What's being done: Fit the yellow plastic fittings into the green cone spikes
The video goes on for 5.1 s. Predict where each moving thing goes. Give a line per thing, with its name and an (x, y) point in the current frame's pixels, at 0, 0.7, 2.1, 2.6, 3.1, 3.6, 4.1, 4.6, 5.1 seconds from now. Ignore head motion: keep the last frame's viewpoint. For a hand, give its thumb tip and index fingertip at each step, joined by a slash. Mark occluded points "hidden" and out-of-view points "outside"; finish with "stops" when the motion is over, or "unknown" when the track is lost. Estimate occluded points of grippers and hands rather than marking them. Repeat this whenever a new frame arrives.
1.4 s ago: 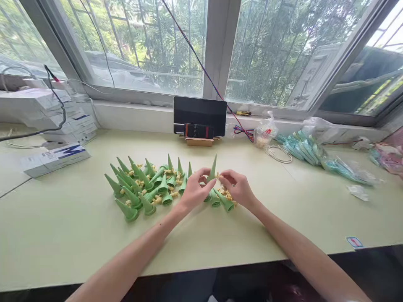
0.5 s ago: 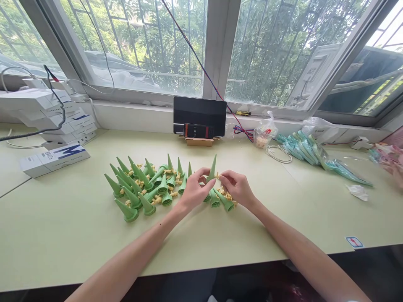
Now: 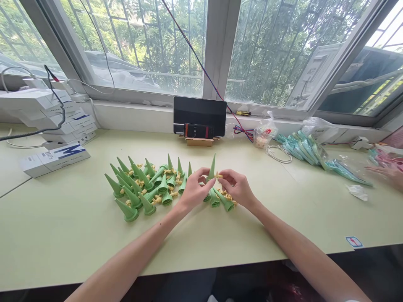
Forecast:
right hand: (220, 180)/(219, 178) (220, 178)/(219, 175) (221, 177)/(222, 187) (220, 178)/(220, 182) (220, 179)/(219, 178) (222, 177)/(224, 186) (220, 178)/(220, 180) (222, 178)/(223, 184) (220, 179)/(218, 180)

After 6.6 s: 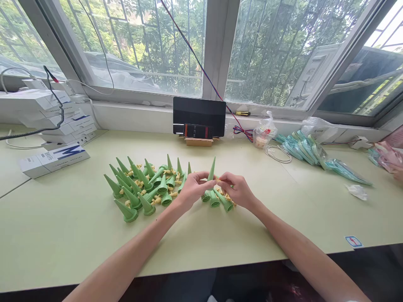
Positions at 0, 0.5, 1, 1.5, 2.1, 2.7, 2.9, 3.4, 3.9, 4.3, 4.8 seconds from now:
green cone spike: (212, 171) (212, 171) (212, 171) (212, 171) (212, 168) (214, 170) (213, 171) (203, 169) (196, 176) (196, 168) hidden
yellow plastic fitting: (217, 179) (217, 179) (217, 179) (217, 179) (216, 176) (216, 180) (214, 181) (208, 174) hidden hidden hidden
left hand: (218, 182)/(218, 182) (218, 182)/(217, 183) (218, 182)/(217, 184) (218, 182)/(218, 183) (217, 178)/(219, 176) (217, 179)/(218, 179) (218, 181)/(216, 184) (206, 174)/(204, 171) (197, 178)/(197, 175) (200, 177)/(198, 182) (204, 173)/(198, 181)

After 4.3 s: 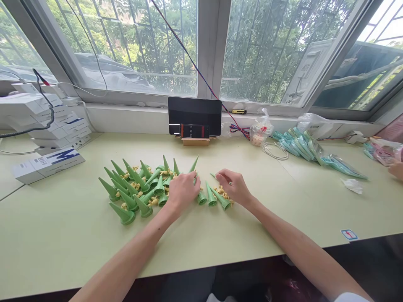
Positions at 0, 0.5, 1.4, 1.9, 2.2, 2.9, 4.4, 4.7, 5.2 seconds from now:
green cone spike: (216, 178) (216, 178) (216, 178) (221, 180) (222, 179) (221, 174) (222, 175) (221, 174) (212, 168)
left hand: (197, 177)/(196, 182) (202, 173)/(195, 181) (201, 174)/(196, 176) (208, 182)/(216, 180) (209, 181)/(216, 179) (217, 184)/(218, 179) (218, 183)/(219, 180) (218, 184)/(219, 180) (214, 176)/(216, 173)
right hand: (218, 176)/(217, 182) (219, 174)/(218, 181) (225, 169)/(224, 174) (221, 181)/(222, 179) (222, 179)/(224, 183) (224, 168)/(222, 167) (224, 168)/(222, 173) (224, 170)/(221, 172) (221, 171)/(220, 173)

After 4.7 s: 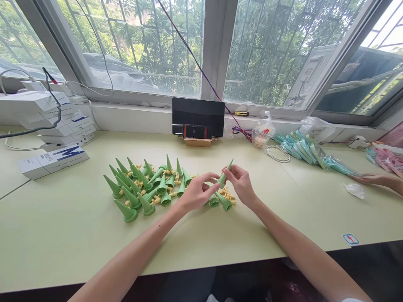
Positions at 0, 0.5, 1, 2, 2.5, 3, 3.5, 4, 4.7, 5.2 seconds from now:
green cone spike: (225, 174) (216, 168) (212, 165) (213, 166) (213, 166) (213, 167) stops
yellow plastic fitting: hidden hidden hidden hidden hidden (223, 178) (223, 170) (220, 175) stops
left hand: (220, 185)/(221, 181) (216, 176)/(218, 174) (211, 172)/(215, 172) (213, 173)/(215, 172) (212, 173)/(214, 172) (214, 173)/(214, 172) (214, 174)/(215, 172) (215, 174)/(217, 173) (216, 175)/(217, 171) (217, 178)/(215, 174)
right hand: (226, 170)/(223, 173) (223, 171)/(222, 174) (222, 182)/(219, 185) (226, 187)/(225, 188) (227, 185)/(225, 185) (226, 181)/(222, 181) (227, 172)/(224, 170) (221, 178)/(221, 168) stops

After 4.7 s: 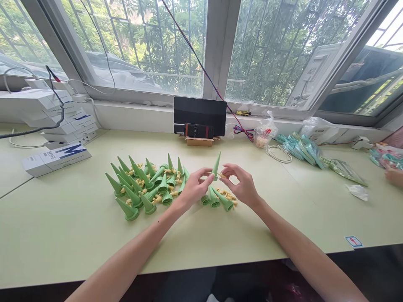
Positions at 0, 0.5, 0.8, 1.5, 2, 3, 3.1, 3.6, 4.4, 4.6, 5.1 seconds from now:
right hand: (222, 178)/(222, 167) (222, 178)/(222, 169) (222, 178)/(222, 170) (223, 175)/(223, 177) (219, 180)/(219, 176) (224, 174)/(228, 185) stops

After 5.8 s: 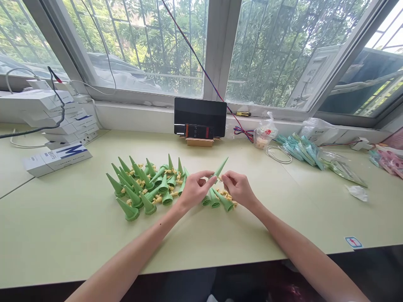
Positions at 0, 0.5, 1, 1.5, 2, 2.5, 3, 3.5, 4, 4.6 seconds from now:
right hand: (222, 176)/(226, 186) (223, 181)/(229, 186) (219, 175)/(222, 182) (220, 179)/(223, 187) (222, 173)/(225, 186) (218, 180)/(219, 179) (221, 181)/(223, 186) (222, 176)/(227, 185) (222, 174)/(225, 184) (220, 177)/(223, 185)

